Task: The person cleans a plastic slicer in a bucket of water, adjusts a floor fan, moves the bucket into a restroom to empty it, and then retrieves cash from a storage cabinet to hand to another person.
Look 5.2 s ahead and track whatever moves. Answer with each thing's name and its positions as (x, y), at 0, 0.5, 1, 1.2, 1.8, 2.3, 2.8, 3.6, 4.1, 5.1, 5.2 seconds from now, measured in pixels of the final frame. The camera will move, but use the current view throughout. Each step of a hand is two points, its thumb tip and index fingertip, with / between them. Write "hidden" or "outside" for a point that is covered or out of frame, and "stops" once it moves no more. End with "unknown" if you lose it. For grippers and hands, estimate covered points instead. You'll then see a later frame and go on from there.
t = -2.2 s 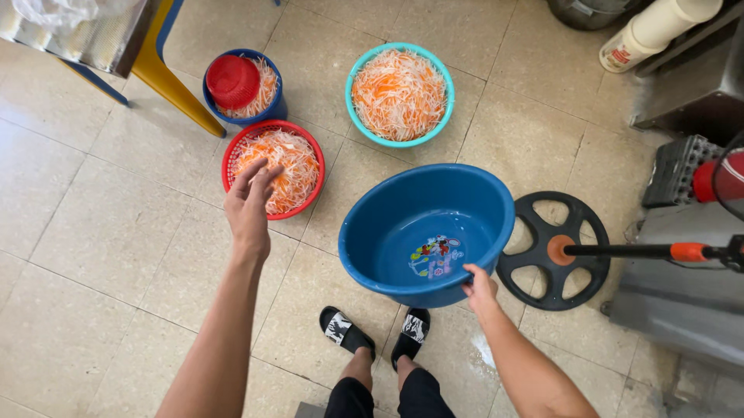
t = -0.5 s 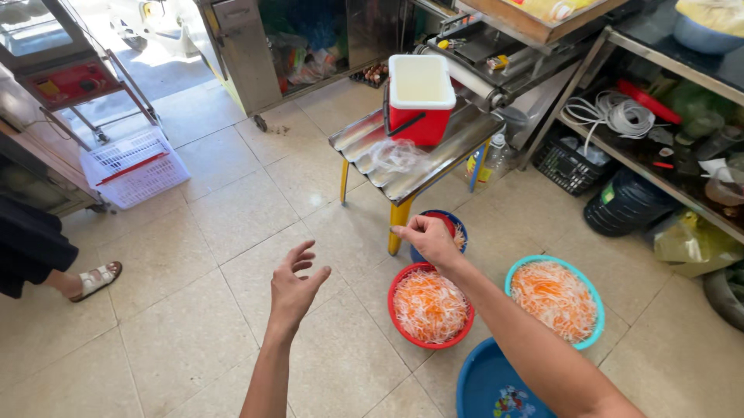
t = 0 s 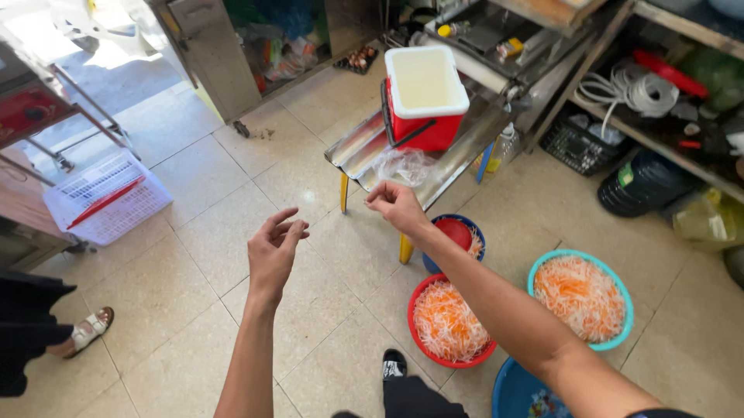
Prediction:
large blue plastic basin: (535, 397) (535, 397) (535, 397) (535, 397) outside (586, 358) (350, 141) (139, 68) (68, 2) outside outside
left hand: (300, 227)/(297, 213) (439, 180)/(447, 178) (593, 298)/(597, 306) (602, 332)/(605, 341) (568, 326)/(570, 327) (453, 246)/(443, 223) (243, 132)/(217, 117) (80, 22)/(94, 21) outside outside outside
right hand: (368, 206)/(368, 205) (487, 215)/(485, 212) outside outside outside outside (397, 168)/(403, 162) (118, 17)/(117, 6) outside outside outside

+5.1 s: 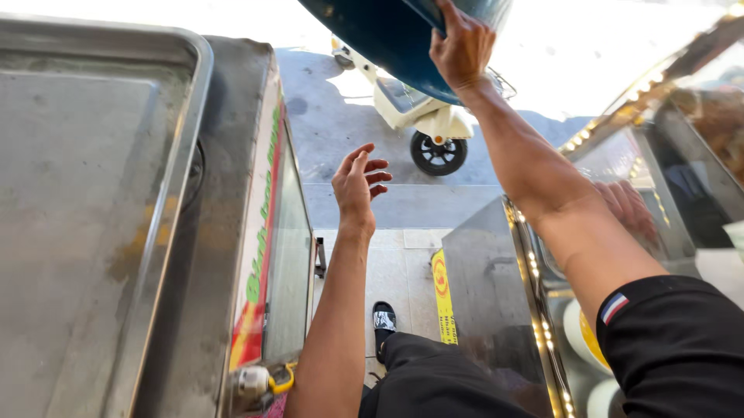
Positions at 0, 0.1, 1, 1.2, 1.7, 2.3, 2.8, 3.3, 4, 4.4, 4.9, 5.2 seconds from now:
large blue plastic basin: (407, 35) (396, 21) (403, 12) (410, 35) (418, 168) (494, 367) outside hidden hidden hidden hidden outside
left hand: (363, 153)/(374, 145) (357, 139)/(367, 132) (353, 138)/(362, 133) (356, 161)/(365, 154) (411, 236)/(421, 231) (434, 369)/(442, 358) outside outside unknown
right hand: (436, 25)/outside (435, 3)/outside outside (441, 10)/outside (472, 137)/(481, 116) (516, 329)/(536, 302) outside unknown

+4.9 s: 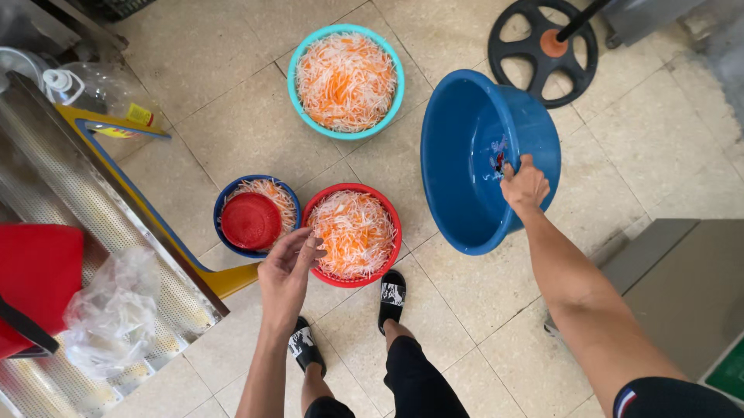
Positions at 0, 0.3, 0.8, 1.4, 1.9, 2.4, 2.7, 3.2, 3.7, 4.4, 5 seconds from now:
large blue plastic basin: (488, 160) (489, 133) (485, 165) (445, 174) stops
left hand: (311, 241)/(310, 229) (335, 215)/(332, 205) (365, 217)/(361, 207) (305, 244)/(306, 231) outside outside outside outside outside outside outside
right hand: (508, 167)/(522, 164) (514, 161)/(524, 167) (480, 218)/(480, 220) (392, 208)/(389, 206) (162, 402)/(208, 390) outside outside outside outside outside outside

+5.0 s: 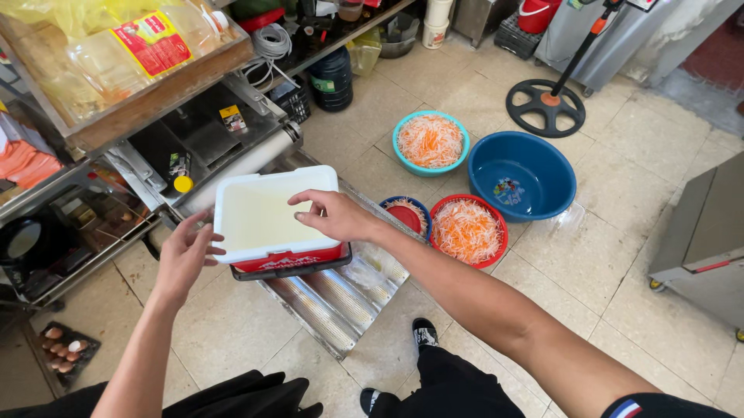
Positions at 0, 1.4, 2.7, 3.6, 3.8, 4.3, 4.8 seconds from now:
left hand: (210, 227)/(207, 213) (67, 353)/(76, 338) outside outside outside outside outside
right hand: (298, 219)/(289, 204) (138, 276)/(143, 274) outside outside outside outside outside

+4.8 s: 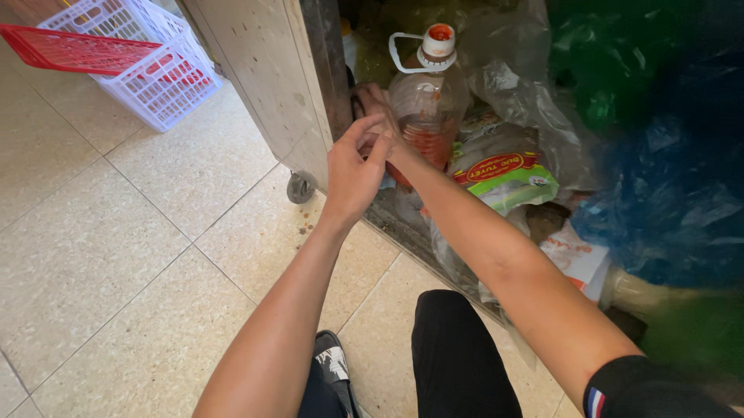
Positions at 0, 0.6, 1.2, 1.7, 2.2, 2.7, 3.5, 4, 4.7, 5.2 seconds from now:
green banknote: hidden hidden hidden hidden hidden (361, 86) (218, 184) (35, 229) hidden hidden
left hand: (388, 137)/(382, 121) (355, 120)/(357, 107) (326, 122)/(341, 121) (338, 114)/(337, 113) (339, 113)/(309, 103) (342, 132)/(306, 102) (179, 180)/(168, 171) outside outside unknown
right hand: (359, 109)/(354, 91) (342, 74)/(343, 56) (309, 80)/(311, 64) (308, 85)/(311, 67) (325, 88)/(328, 68) (363, 89)/(360, 82) (255, 165)/(266, 166) (69, 192)/(68, 193) unknown

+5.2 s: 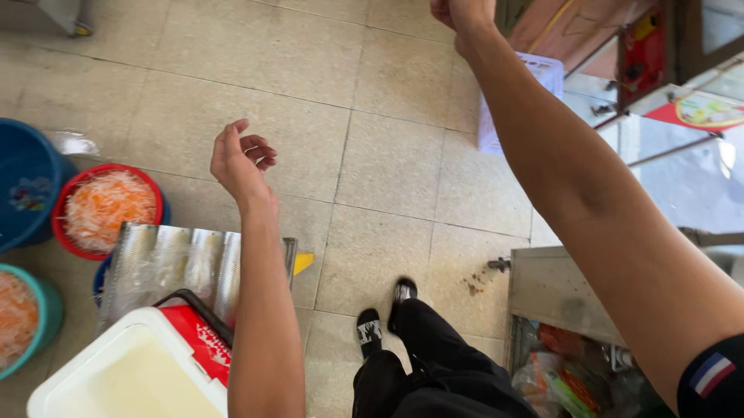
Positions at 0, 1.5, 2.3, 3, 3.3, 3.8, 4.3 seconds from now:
left hand: (228, 127)/(245, 124) outside outside outside outside outside outside

